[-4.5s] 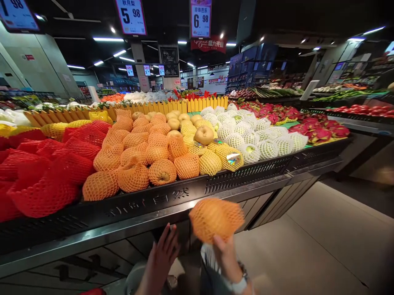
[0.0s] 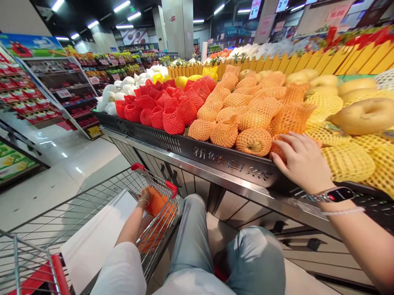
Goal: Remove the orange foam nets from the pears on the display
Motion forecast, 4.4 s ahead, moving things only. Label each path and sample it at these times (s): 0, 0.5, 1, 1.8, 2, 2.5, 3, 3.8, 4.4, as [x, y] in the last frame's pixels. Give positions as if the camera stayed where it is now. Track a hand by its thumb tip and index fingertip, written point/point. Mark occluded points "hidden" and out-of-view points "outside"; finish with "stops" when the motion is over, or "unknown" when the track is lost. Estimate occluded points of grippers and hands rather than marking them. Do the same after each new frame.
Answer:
orange foam net: hidden [156, 199] [159, 160] [216, 209] [218, 209] [224, 209] [228, 202] [228, 200] [225, 198]
right hand: [272, 153]/[275, 143] [273, 153]/[275, 143] [277, 156]/[274, 144] [230, 201]/[234, 202] [239, 201]/[240, 207] [235, 205]/[235, 199] [240, 206]/[245, 207] [248, 205]/[251, 200] [241, 204]/[236, 203]

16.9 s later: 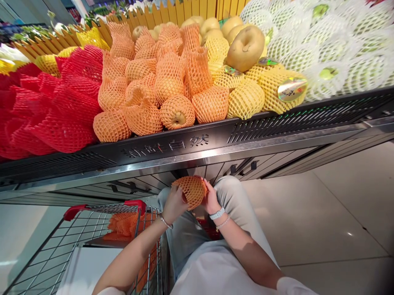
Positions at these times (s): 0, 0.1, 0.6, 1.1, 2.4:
orange foam net: [190, 191] [191, 191] [193, 188] [181, 188] [193, 189]
yellow-brown pear: [193, 192] [193, 191] [194, 187] [182, 189] [195, 190]
left hand: [192, 200]/[190, 186] [189, 198]/[190, 187] [202, 206]/[193, 181] [171, 179]/[177, 178] [203, 208]/[175, 174]
right hand: [204, 179]/[198, 179] [201, 181]/[195, 181] [205, 181]/[196, 179] [191, 187]/[190, 181] [203, 179]/[197, 174]

